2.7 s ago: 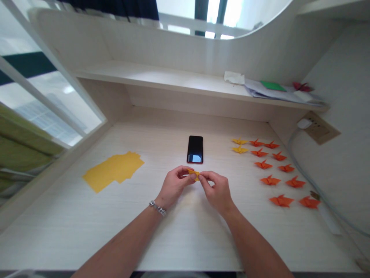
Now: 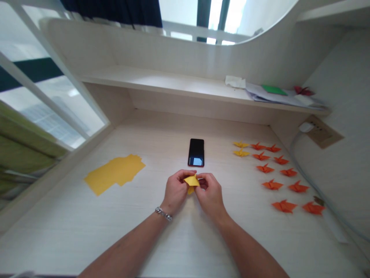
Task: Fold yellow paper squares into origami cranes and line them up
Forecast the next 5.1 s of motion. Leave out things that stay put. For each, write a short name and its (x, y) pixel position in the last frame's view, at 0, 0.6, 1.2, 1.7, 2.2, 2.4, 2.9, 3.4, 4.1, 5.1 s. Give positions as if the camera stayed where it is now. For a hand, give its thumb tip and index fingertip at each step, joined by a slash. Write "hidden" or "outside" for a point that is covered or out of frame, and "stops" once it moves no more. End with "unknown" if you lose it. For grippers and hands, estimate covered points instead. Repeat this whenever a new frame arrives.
left hand: (193, 183)/(195, 175) (194, 175)/(194, 172) (195, 176)/(196, 176) (195, 176)/(195, 177) (196, 180)/(198, 175) (197, 180)/(199, 173) (199, 183)/(201, 178) (200, 183)/(201, 186) (199, 183)/(200, 185) (195, 183)/(198, 174)
right hand: (198, 186)/(196, 178) (193, 184)/(194, 176) (195, 182)/(196, 179) (196, 178)/(195, 179) (196, 181)/(196, 176) (198, 179)/(197, 175) (200, 180)/(197, 177) (200, 179)/(197, 177) (201, 176)/(198, 176) (199, 181)/(201, 174)

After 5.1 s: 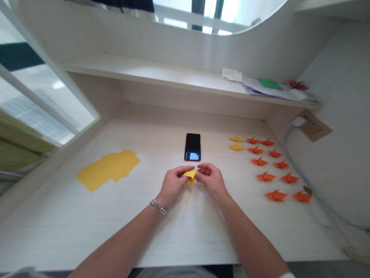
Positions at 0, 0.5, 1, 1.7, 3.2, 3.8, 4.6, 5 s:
partly folded yellow origami paper: (191, 175) (188, 173) (188, 173) (197, 176) (196, 183) (197, 186) (196, 176) (194, 175)
left hand: (191, 177)/(195, 168) (187, 175)/(190, 165) (188, 175)/(191, 166) (194, 171)/(198, 169) (198, 179)/(199, 180) (199, 182)/(200, 185) (196, 174)/(199, 172) (194, 171)/(195, 170)

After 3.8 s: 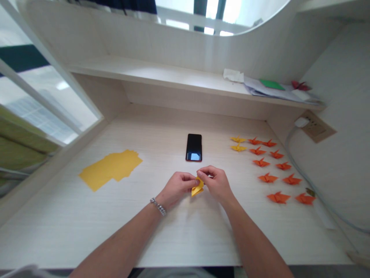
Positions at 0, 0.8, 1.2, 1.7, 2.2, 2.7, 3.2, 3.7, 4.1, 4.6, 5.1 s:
partly folded yellow origami paper: (198, 186) (197, 176) (196, 175) (197, 178) (197, 173) (197, 171) (202, 168) stops
left hand: (201, 182)/(201, 185) (197, 174)/(200, 173) (195, 172)/(196, 170) (197, 175)/(198, 170) (199, 176)/(197, 168) (201, 177)/(197, 168) (203, 184)/(200, 174) (200, 183)/(202, 185) (197, 188)/(198, 192) (201, 176)/(203, 183) (202, 178)/(202, 184)
right hand: (200, 174)/(197, 174) (199, 172)/(198, 168) (196, 174)/(196, 172) (197, 172)/(197, 172) (198, 171)/(197, 171) (201, 169)/(200, 169) (205, 166)/(204, 167) stops

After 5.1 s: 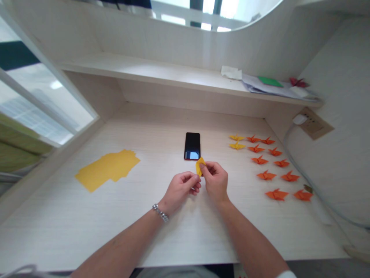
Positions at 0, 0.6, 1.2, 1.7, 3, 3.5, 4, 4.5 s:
partly folded yellow origami paper: (199, 167) (199, 167) (198, 169) (196, 173) (194, 178) (194, 170) (200, 179) (199, 176)
left hand: (201, 177)/(200, 183) (199, 179)/(200, 184) (199, 179)/(200, 185) (196, 176)/(195, 181) (193, 174)/(193, 173) (197, 175)/(195, 179) (199, 181)/(198, 186) (198, 178)/(198, 182)
right hand: (203, 165)/(203, 165) (202, 166)/(202, 165) (199, 167)/(201, 166) (196, 170)/(199, 168) (197, 174)/(196, 172) (197, 171)/(200, 164) (196, 175)/(197, 176) (198, 169)/(199, 173)

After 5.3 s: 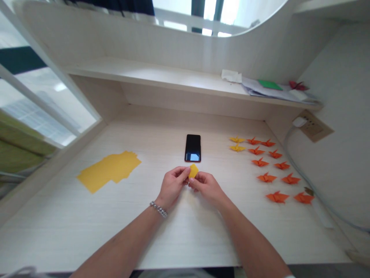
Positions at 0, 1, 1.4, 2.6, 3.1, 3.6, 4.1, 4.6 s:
partly folded yellow origami paper: (193, 171) (195, 174) (200, 170) (195, 170) (194, 175) (195, 179) stops
left hand: (191, 170)/(193, 172) (192, 172)/(193, 172) (195, 176)/(196, 172) stops
right hand: (191, 180)/(192, 184) (196, 175)/(196, 171) (198, 174)/(199, 166) (198, 174)/(196, 171) (194, 178)/(194, 175) (195, 175)/(195, 172) (197, 174)/(196, 171) (197, 173)/(200, 169)

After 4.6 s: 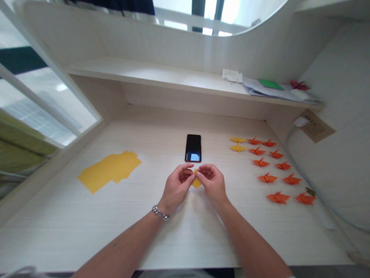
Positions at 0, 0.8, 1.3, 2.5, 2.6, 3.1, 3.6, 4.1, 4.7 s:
partly folded yellow origami paper: (197, 181) (198, 184) (194, 184) (188, 182) (187, 182) (194, 174) (196, 170) stops
left hand: (196, 176)/(194, 166) (198, 179)/(195, 170) (194, 175)/(194, 175) (190, 171)/(190, 174) (190, 171)/(190, 174) (194, 174)/(194, 172) (195, 174)/(194, 167) (195, 174)/(194, 167) (196, 177)/(193, 173)
right hand: (197, 173)/(200, 169) (198, 173)/(202, 167) (194, 179)/(194, 180) (190, 180)/(192, 186) (190, 180)/(191, 186) (196, 173)/(197, 175) (198, 172)/(197, 163) (198, 172)/(197, 165) (195, 176)/(196, 172)

